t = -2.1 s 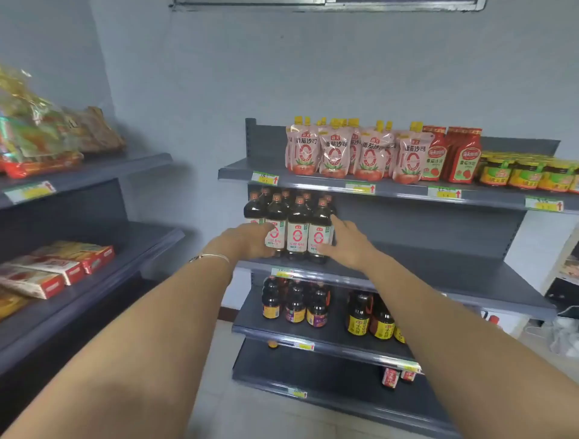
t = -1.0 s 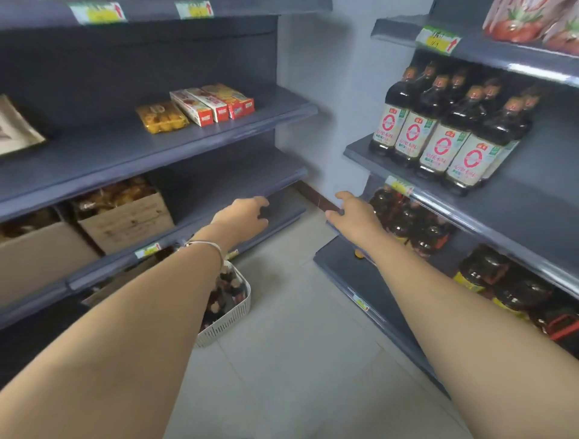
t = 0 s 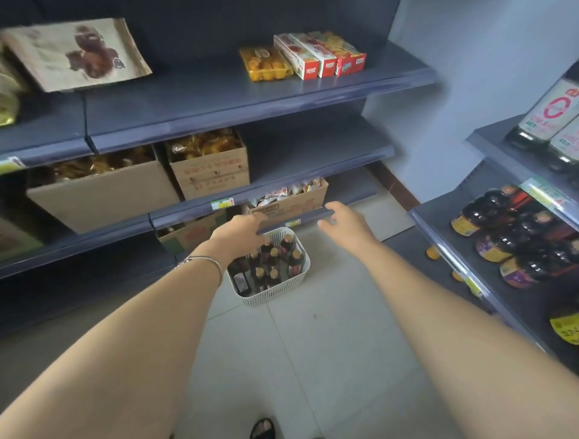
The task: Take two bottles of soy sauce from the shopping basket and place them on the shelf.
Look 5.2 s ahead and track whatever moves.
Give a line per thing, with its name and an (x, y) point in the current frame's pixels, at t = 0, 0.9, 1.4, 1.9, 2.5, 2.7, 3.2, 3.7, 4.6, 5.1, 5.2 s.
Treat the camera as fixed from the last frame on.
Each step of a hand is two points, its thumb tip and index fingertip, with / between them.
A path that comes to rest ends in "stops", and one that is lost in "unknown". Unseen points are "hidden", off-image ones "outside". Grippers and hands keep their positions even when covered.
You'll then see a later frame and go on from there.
red-label soy sauce bottle: (273, 259) (273, 259) (273, 259) (273, 259) (273, 259) (273, 259) (276, 261) (276, 261) (274, 249) (276, 227) (279, 217)
red-label soy sauce bottle: (295, 262) (295, 262) (295, 262) (295, 262) (295, 262) (295, 262) (290, 262) (289, 263) (292, 249) (300, 228) (304, 217)
left hand: (266, 235)/(266, 217) (272, 240)/(273, 231) (276, 255)/(275, 248) (268, 264)/(268, 257) (272, 258)/(274, 248) (275, 257)/(274, 243) (275, 257)/(275, 245) (281, 257)/(272, 248) (278, 244)/(273, 239) (280, 217)/(274, 212) (284, 205)/(278, 200)
right hand: (320, 219)/(327, 203) (301, 229)/(306, 219) (293, 245)/(296, 237) (278, 255)/(279, 254) (288, 257)/(290, 245) (291, 262)/(289, 250) (288, 259)/(293, 248) (283, 263)/(288, 251) (289, 247)/(293, 244) (303, 214)/(310, 215) (308, 201)/(312, 204)

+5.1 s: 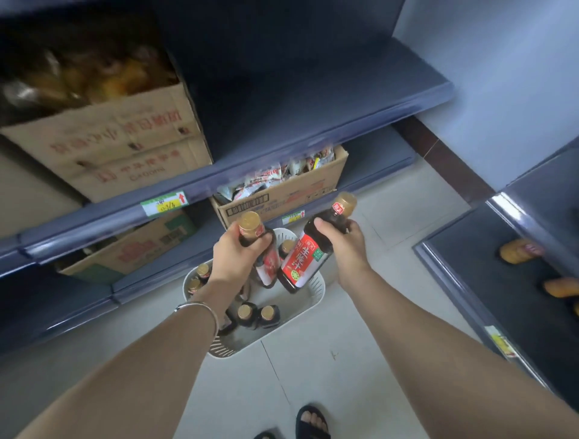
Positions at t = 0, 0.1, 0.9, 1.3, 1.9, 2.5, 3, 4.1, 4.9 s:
red-label soy sauce bottle: (261, 253) (266, 238) hidden hidden hidden hidden hidden hidden hidden
red-label soy sauce bottle: (312, 248) (323, 230) hidden hidden hidden hidden hidden hidden hidden
left hand: (270, 233)/(256, 221) (275, 212)/(262, 198) unknown
right hand: (317, 222)/(329, 220) (329, 198)/(337, 200) unknown

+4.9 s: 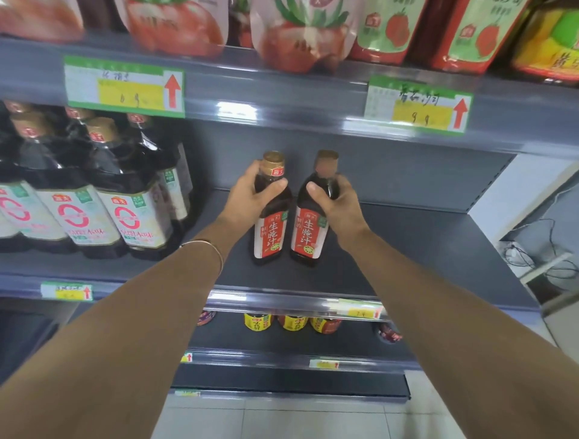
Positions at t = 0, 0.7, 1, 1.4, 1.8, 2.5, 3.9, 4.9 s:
red-label soy sauce bottle: (271, 215) (271, 211) (267, 210) (250, 198) (246, 183) (253, 177) (239, 177) (239, 177)
red-label soy sauce bottle: (313, 214) (317, 212) (315, 212) (293, 190) (285, 186) (295, 181) (282, 185) (282, 185)
left hand: (285, 180)/(280, 173) (282, 178)/(276, 169) (275, 228)/(261, 200) (251, 215)/(242, 192) (246, 195)/(240, 175) (250, 191)/(246, 170) (28, 326)/(38, 298) outside
right hand: (305, 183)/(314, 179) (310, 186)/(315, 179) (299, 232)/(314, 211) (282, 209)/(294, 193) (276, 202)/(287, 188) (287, 197)/(297, 184) (125, 278)/(127, 264) outside

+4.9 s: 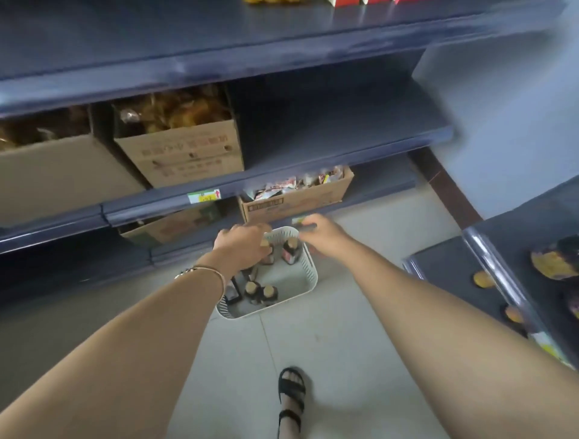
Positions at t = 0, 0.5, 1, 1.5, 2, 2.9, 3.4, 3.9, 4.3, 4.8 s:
red-label soy sauce bottle: hidden hidden (245, 267) (246, 267) (246, 259) (234, 96) hidden hidden hidden hidden
red-label soy sauce bottle: (267, 253) (267, 253) (267, 253) (263, 252) (265, 249) (331, 94) hidden hidden hidden hidden
left hand: (271, 245)/(272, 226) (248, 264)/(247, 252) (245, 266)/(242, 248) (257, 268)/(244, 258) (252, 261)/(237, 252) (271, 75)/(258, 51) unknown
right hand: (297, 234)/(302, 223) (263, 252)/(269, 242) (258, 254)/(264, 230) (259, 257)/(265, 245) (257, 248)/(268, 240) (322, 44)/(351, 34) unknown

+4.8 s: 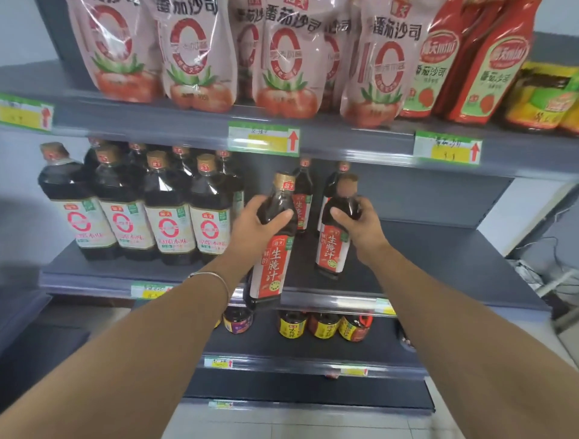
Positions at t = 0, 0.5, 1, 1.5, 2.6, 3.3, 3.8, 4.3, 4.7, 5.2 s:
red-label soy sauce bottle: (272, 249) (287, 232) (296, 218) (296, 216) (297, 216) (303, 200) stops
red-label soy sauce bottle: (337, 231) (334, 217) stops
left hand: (291, 210)/(281, 203) (302, 202)/(292, 196) (303, 192)/(306, 186) (305, 193)/(303, 182) (322, 203)/(296, 174) outside/(8, 418) outside outside outside outside
right hand: (331, 212)/(343, 202) (330, 202)/(334, 192) (332, 201)/(332, 192) (335, 215)/(339, 196) (335, 222)/(345, 202) (142, 361)/(177, 323) outside outside outside outside

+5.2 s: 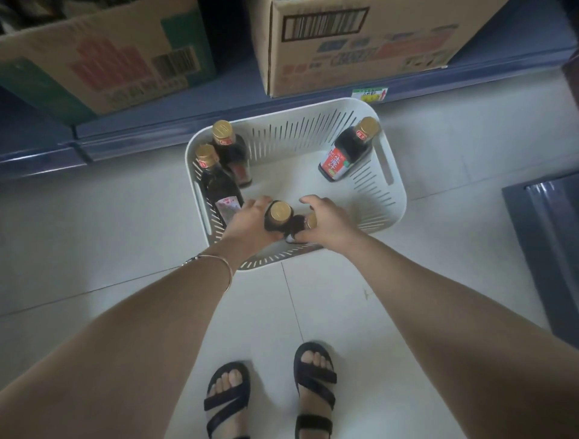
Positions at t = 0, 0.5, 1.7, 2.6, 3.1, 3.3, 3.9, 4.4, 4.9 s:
red-label soy sauce bottle: (299, 228) (309, 220) hidden hidden hidden hidden hidden hidden hidden
left hand: (280, 237)/(270, 200) (287, 222)/(280, 195) unknown
right hand: (291, 238)/(299, 199) (310, 212)/(307, 202) unknown

